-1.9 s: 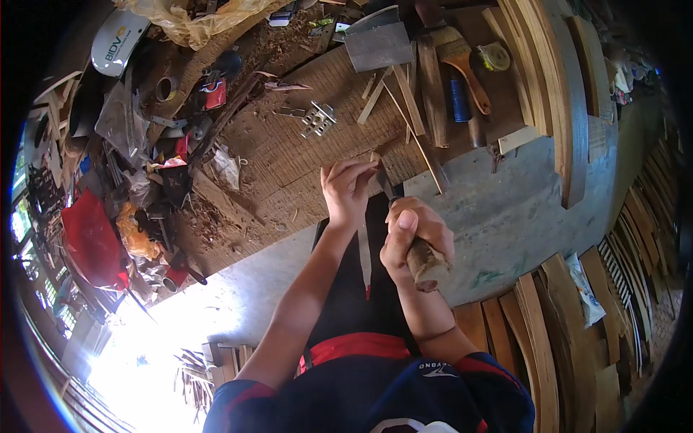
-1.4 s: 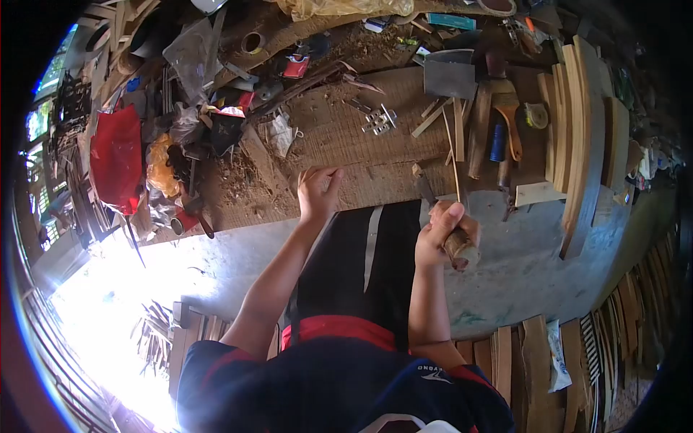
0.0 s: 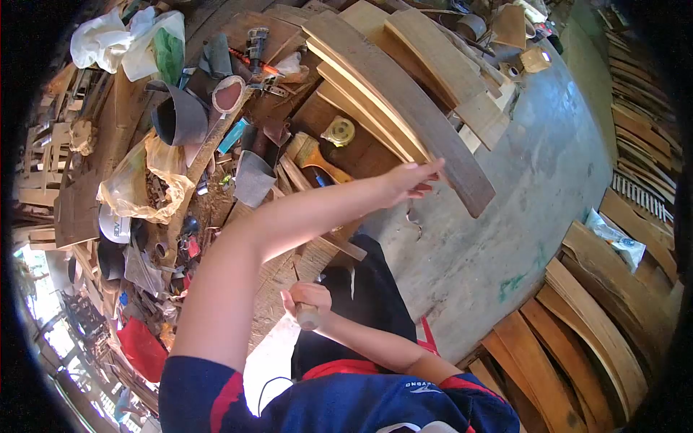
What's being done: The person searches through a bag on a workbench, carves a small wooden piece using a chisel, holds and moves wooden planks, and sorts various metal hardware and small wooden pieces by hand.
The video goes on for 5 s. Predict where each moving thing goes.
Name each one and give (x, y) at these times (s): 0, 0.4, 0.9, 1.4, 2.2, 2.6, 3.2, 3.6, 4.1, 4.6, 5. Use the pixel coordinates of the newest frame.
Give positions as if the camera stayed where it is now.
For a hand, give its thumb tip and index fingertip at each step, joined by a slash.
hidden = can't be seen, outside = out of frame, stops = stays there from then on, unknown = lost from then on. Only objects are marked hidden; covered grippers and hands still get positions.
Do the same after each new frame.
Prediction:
wooden-handled chisel: (307, 314) (306, 310) (302, 321) (310, 308) (298, 291) (293, 288) (299, 290) (291, 279) (278, 280) (278, 275) hidden
long curved brown plank: (406, 97) (406, 97) (390, 109) (341, 138) (205, 300) (227, 342) (213, 353) (239, 376) (225, 366) (213, 369) (254, 374)
left hand: (440, 159)/(438, 178) (462, 169)/(465, 194) (434, 196)/(437, 189) (335, 207)/(362, 197) (226, 391)/(194, 364) (251, 417)/(232, 388) (255, 422)/(227, 394) (262, 427)/(234, 417) (261, 425)/(232, 409) (255, 429)/(224, 412) (261, 426)/(242, 408)
right hand: (282, 292)/(293, 302) (284, 296)/(294, 301) (277, 312)/(285, 307) (282, 291)/(290, 292) (271, 279)/(284, 288) (271, 277)/(283, 290) (278, 278)/(286, 288) (272, 271)/(278, 275) (254, 278)/(266, 268) (254, 274)/(264, 263) (254, 284)/(263, 273)

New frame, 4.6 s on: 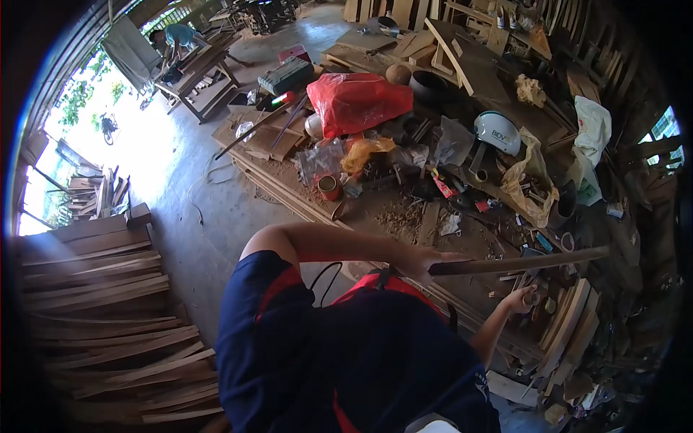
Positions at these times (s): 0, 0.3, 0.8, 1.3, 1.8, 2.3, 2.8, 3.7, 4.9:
long curved brown plank: (520, 263) (517, 296) (518, 304) (526, 298) (544, 301) (540, 311) (538, 308) (518, 298) (496, 289)
left hand: (431, 287)/(467, 257) (434, 294)/(474, 279) (439, 304)/(480, 293) (446, 301)/(487, 282) (453, 297)/(499, 284) (450, 298)/(492, 286) (450, 297)/(491, 283) (436, 292)/(475, 279) (417, 283)/(449, 271)

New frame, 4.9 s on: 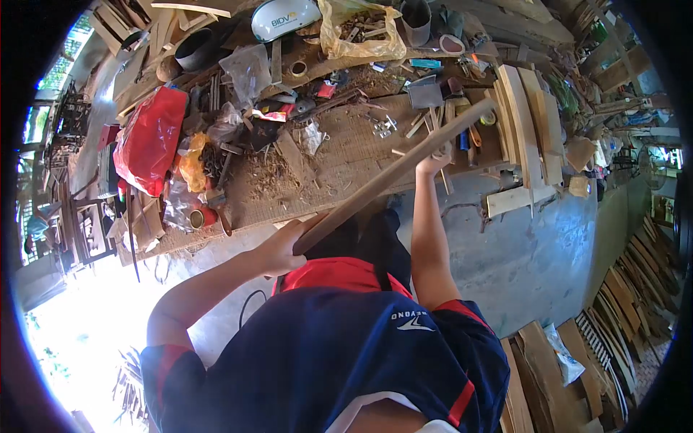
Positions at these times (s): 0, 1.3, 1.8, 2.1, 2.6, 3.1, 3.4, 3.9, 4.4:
wooden-handled chisel: (439, 152) (411, 152) (426, 136) (441, 142) (459, 240) (484, 293) (470, 315) (451, 292) (473, 294)
long curved brown plank: (395, 171) (334, 139) (331, 139) (325, 144) stops
thin pale wooden strip: (440, 155) (440, 155) (440, 155) (440, 155) (440, 155) (440, 155) (440, 155) (418, 239) (435, 245)
short small wooden stick: (400, 153) (402, 145) (404, 127) (412, 125) (441, 224) (482, 284) (469, 305) (450, 285) (475, 280)
left hand: (301, 255)/(321, 212) (298, 216)/(301, 184) (295, 204)/(293, 172) (351, 161)/(351, 150) (439, 210)/(436, 207) (464, 244)/(463, 245) (419, 251)/(414, 250) (419, 229)/(418, 227) (417, 247)/(413, 243)
right hand: (433, 134)/(432, 138) (406, 152)/(412, 149) (407, 138)/(414, 133) (415, 141)/(422, 137) (440, 228)/(436, 230) (482, 284)/(476, 288) (471, 307)/(467, 309) (453, 285)/(452, 286) (475, 283)/(472, 285)

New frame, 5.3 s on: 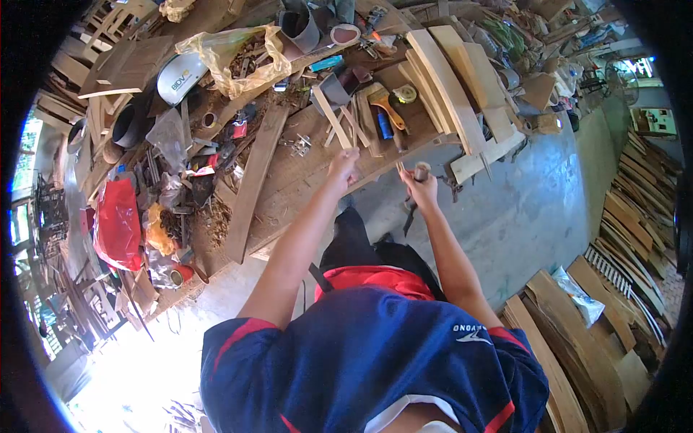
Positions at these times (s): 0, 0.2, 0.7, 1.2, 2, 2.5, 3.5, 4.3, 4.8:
wooden-handled chisel: (417, 189) (392, 157) (384, 143) (433, 122) hidden hidden hidden (495, 126) (495, 126)
short small wooden stick: (402, 169) (373, 143) hidden hidden hidden hidden hidden hidden hidden
left hand: (358, 152)/(359, 152) (341, 171)/(347, 174) (307, 151)/(325, 140) (341, 166)/(345, 162) (105, 302)/(102, 299) (76, 319)/(74, 315) (133, 398)/(108, 354) (163, 291)/(166, 280) (202, 343)/(206, 341)
right hand: (401, 173)/(403, 176) (376, 139)/(380, 142) (375, 118)/(378, 126) (456, 120)/(450, 120) (480, 99)/(463, 88) (476, 101)/(463, 95) unknown

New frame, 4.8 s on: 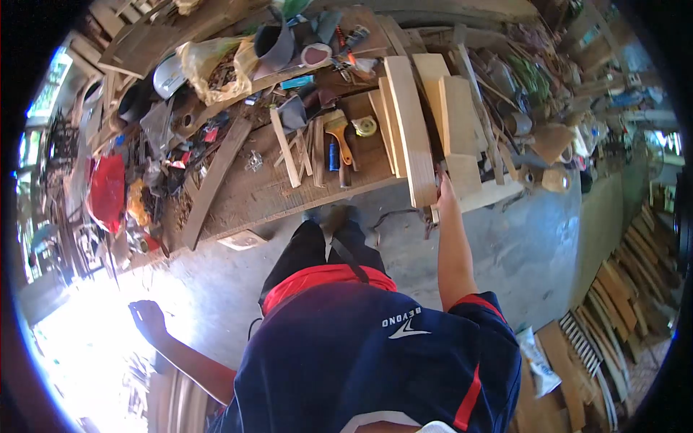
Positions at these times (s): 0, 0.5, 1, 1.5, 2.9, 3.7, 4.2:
wooden-handled chisel: (439, 169) (439, 169) (433, 161) (416, 148) (413, 121) stops
long curved brown plank: (214, 179) (214, 179) (214, 179) (214, 179) (214, 179) (239, 185) (449, 122)
left hand: (132, 307)/(133, 306) (134, 296)/(135, 294) (148, 300)/(149, 298) (156, 296)/(157, 293) (223, 224)/(209, 210) (218, 258)/(214, 236) (430, 216)/(427, 176)
right hand: (438, 169)/(431, 174) (438, 158)/(430, 166) (450, 157)/(443, 160) (436, 160)/(429, 164) (254, 222)/(253, 223) (303, 202)/(304, 212) (429, 124)/(470, 122)

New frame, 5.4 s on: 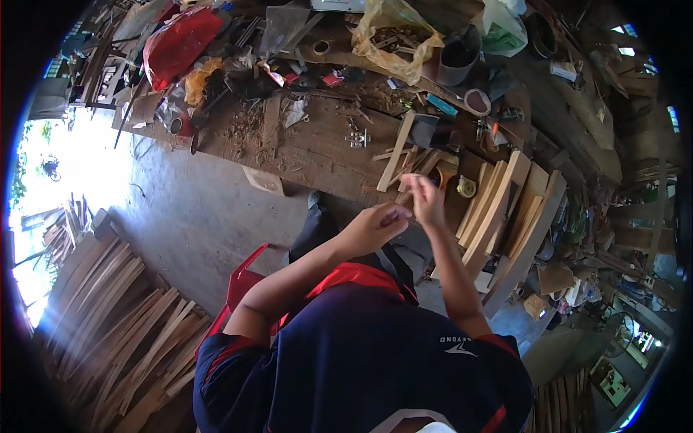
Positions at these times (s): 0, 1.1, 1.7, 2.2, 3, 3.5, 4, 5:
left hand: (404, 224)/(406, 216) (356, 108)/(358, 107) (378, 92)/(377, 86) (381, 87)/(381, 83) (383, 82)/(381, 82) (378, 57)/(377, 56) (349, 97)/(349, 93) (346, 114)/(349, 107)
right hand: (414, 179)/(406, 176) (390, 50)/(392, 54) (388, 83)/(405, 83) (404, 84)/(404, 82) (396, 97)/(400, 97) (397, 102)/(395, 96) (391, 85)/(392, 82) (414, 100)/(417, 102)

